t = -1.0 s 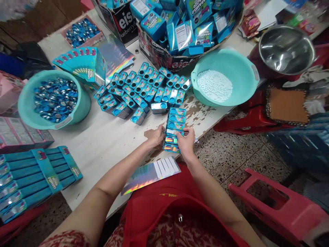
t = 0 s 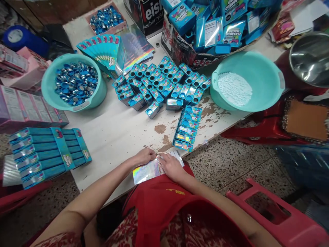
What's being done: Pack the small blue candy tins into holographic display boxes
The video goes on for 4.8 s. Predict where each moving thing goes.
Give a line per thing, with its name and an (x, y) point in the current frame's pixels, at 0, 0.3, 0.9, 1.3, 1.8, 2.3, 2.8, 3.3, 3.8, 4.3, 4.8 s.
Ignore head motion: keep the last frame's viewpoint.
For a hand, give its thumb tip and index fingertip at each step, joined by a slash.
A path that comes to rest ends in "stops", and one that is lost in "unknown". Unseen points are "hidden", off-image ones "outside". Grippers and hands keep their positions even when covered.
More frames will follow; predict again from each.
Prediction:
left hand: (154, 158)/(153, 161) (157, 154)/(158, 154) (183, 124)/(183, 124) (180, 120)/(182, 118) unknown
right hand: (161, 163)/(157, 160) (164, 158)/(164, 161) (189, 124)/(190, 126) (191, 122)/(197, 122) (180, 142)/(178, 138) (156, 165)/(153, 160) (169, 148)/(170, 150) (193, 115)/(193, 117) (199, 116)/(201, 114) (153, 165)/(150, 158) (152, 164)/(152, 163)

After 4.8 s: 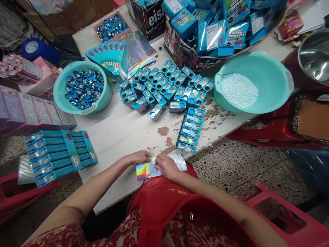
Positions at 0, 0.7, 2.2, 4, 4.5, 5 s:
display box filled with blue tins: (191, 130) (191, 130) (186, 135) (99, 146) stops
stack of flat teal display boxes: (111, 59) (111, 59) (111, 59) (135, 31) (152, 32) (153, 48)
teal display box: hidden hidden hidden outside (89, 3) (163, 119)
left hand: (150, 162)/(147, 162) (188, 115)/(188, 115) (187, 128)/(183, 119) (115, 46)/(117, 55) (115, 57)/(118, 65) (160, 146)/(159, 148)
right hand: (156, 166)/(155, 165) (195, 116)/(195, 118) (195, 129)/(187, 126) (128, 38)/(143, 31) (143, 43)/(153, 41) (182, 82)/(179, 84)

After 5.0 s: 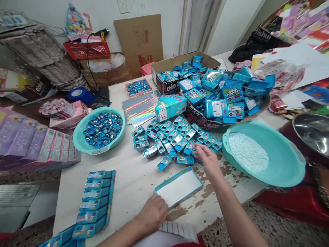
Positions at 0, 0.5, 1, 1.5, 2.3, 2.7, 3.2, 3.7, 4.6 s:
teal display box: (179, 187) (179, 198) (179, 198) (179, 198) (181, 198) (188, 206) (187, 201) (199, 198) (199, 198)
small blue candy tin: (185, 160) (185, 160) (185, 160) (185, 160) (185, 160) (185, 160) (185, 160) (185, 160) (205, 189)
small blue candy tin: (164, 163) (163, 163) (155, 159) (153, 160) hidden hidden hidden hidden hidden
bunch of blue candy tins: hidden hidden hidden hidden (157, 164) (178, 187) (180, 177) (179, 174) (179, 174)
left hand: (169, 215)/(167, 217) (164, 165)/(156, 149) (156, 163)/(152, 151) (157, 163)/(150, 150) (158, 171)/(156, 153) (172, 188)/(166, 162) (179, 186)/(179, 162) (189, 162)/(189, 157) (187, 158)/(185, 148)
right hand: (198, 147)/(193, 145) (169, 153)/(174, 149) (167, 157)/(171, 153) (162, 178)/(163, 159) (189, 185)/(186, 179) (191, 191)/(190, 192) (186, 191)/(186, 188) (204, 158)/(199, 149) (208, 184)/(204, 184)

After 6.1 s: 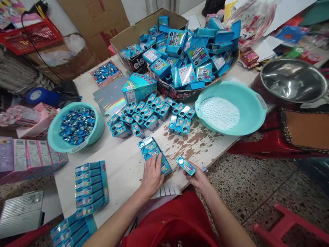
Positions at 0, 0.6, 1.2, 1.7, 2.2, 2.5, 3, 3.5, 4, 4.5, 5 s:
holographic sticker sheet: (163, 194) (163, 194) (163, 194) (163, 194) (163, 194) (163, 194) (164, 198) (166, 201) (165, 201) (161, 206) (163, 210)
teal display box: (156, 158) (156, 158) (156, 156) (154, 157) (158, 158) (162, 155) stops
small blue candy tin: (186, 165) (178, 188) (168, 167) (163, 172) (162, 177) (163, 173) stops
bunch of blue candy tins: (149, 147) (149, 147) (149, 147) (149, 147) (155, 146) (162, 142) stops
left hand: (160, 172)/(162, 154) (172, 193)/(179, 180) (165, 175)/(170, 167) (160, 179)/(164, 176) (152, 154)/(149, 147) (146, 165)/(148, 163) (149, 201)/(150, 198) (152, 194)/(150, 198) (151, 194)/(150, 196) (150, 188)/(153, 186) (153, 180)/(154, 177)
right hand: (185, 160)/(185, 162) (174, 170)/(171, 175) (171, 170)/(165, 163) (169, 172)/(166, 163) unknown

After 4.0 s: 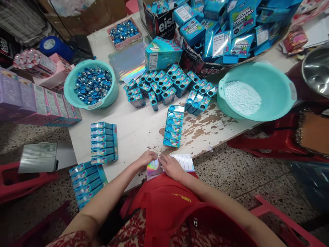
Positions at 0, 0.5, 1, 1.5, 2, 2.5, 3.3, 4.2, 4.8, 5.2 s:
left hand: (156, 158)/(156, 160) (158, 152)/(160, 152) (164, 144)/(164, 142) (161, 139)/(162, 136) (157, 161)/(157, 159) (152, 161)/(153, 162) (165, 143)/(163, 145) (165, 137)/(165, 134) (152, 160)/(147, 164) (151, 159)/(148, 162)
right hand: (161, 165)/(157, 158) (167, 158)/(167, 161) (172, 144)/(173, 145) (173, 141)/(179, 142) (176, 151)/(177, 148) (158, 167)/(156, 164) (169, 139)/(171, 142) (177, 133)/(183, 133) (153, 166)/(150, 160) (154, 166)/(150, 161)

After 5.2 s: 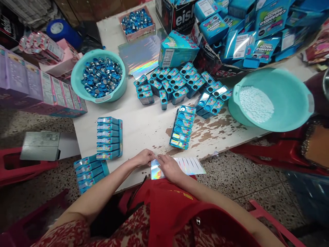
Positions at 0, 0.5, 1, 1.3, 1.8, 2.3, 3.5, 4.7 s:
left hand: (157, 159)/(154, 161) (155, 155)/(155, 157) (175, 140)/(173, 144) (175, 126)/(176, 125) (172, 136)/(176, 129) (156, 169)/(153, 170) (154, 162)/(153, 163) (160, 138)/(163, 138)
right hand: (159, 165)/(155, 160) (161, 159)/(162, 161) (180, 138)/(181, 139) (184, 128)/(185, 129) (186, 128)/(192, 128) (156, 166)/(155, 160) (157, 166)/(152, 161) (178, 141)/(180, 143)

